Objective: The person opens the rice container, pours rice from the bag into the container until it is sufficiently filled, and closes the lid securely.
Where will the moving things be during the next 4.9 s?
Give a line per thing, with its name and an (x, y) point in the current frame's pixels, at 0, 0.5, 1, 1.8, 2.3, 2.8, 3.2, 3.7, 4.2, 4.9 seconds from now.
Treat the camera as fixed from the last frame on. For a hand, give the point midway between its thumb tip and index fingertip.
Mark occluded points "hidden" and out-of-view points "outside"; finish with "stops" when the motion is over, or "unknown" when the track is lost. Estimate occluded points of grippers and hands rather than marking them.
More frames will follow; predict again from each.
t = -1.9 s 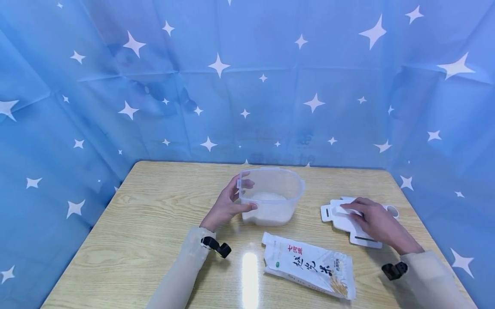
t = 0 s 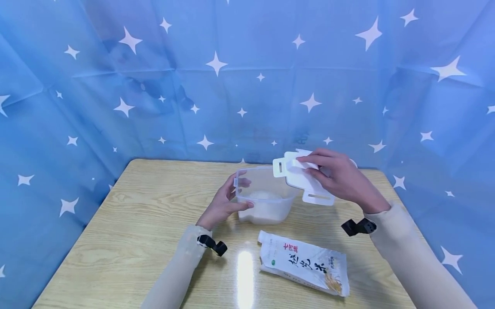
translucent plastic rice container: (267, 197) (266, 198) (266, 204) (266, 210) stops
white container lid with spout: (312, 176) (296, 177) (281, 179) (269, 183) (266, 184) stops
right hand: (309, 167) (292, 168) (275, 171) (261, 175) (257, 176) stops

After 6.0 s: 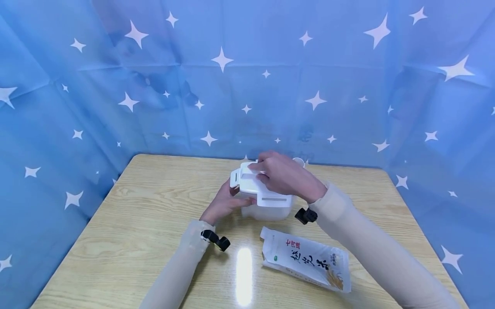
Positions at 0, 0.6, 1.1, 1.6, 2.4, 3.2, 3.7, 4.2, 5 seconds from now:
right hand: (260, 172) (275, 169) (287, 181) (273, 198) (271, 201) (271, 201) (272, 199) (272, 199) (285, 182)

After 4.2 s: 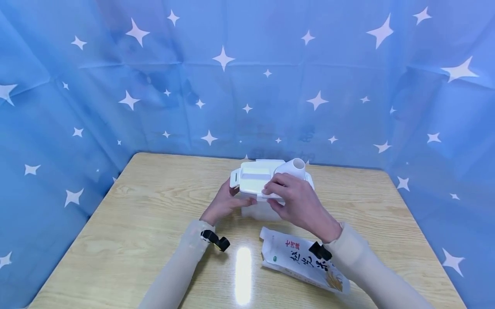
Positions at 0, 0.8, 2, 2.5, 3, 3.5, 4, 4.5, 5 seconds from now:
left hand: (259, 186) (258, 186) (255, 187) (254, 186) (250, 182) (247, 187) (256, 196) (255, 190) (253, 182)
right hand: (272, 200) (286, 182) (304, 170) (301, 183) (294, 189) (297, 185) (293, 188) (291, 188) (283, 187)

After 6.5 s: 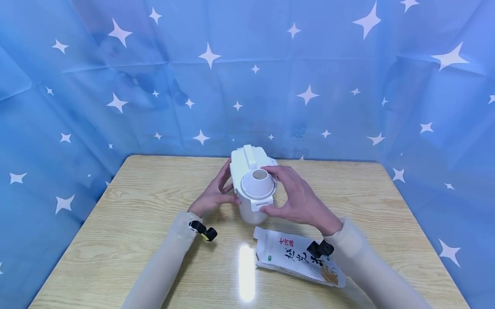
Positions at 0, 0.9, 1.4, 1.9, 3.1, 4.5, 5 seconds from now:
left hand: (242, 178) (243, 178) (242, 180) (247, 190) (252, 190) (259, 196) (257, 193)
right hand: (267, 190) (267, 189) (275, 185) (277, 161) (280, 169) (275, 156) (280, 157)

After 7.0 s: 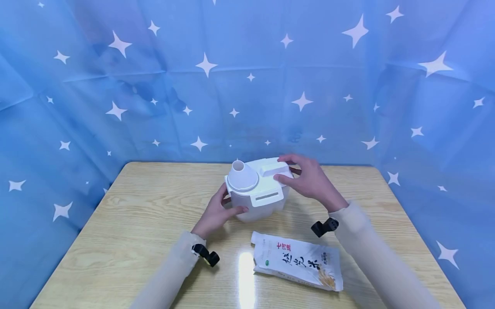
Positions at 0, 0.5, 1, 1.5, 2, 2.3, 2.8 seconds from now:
right hand: (283, 170) (286, 173) (284, 173) (271, 186) (265, 197) stops

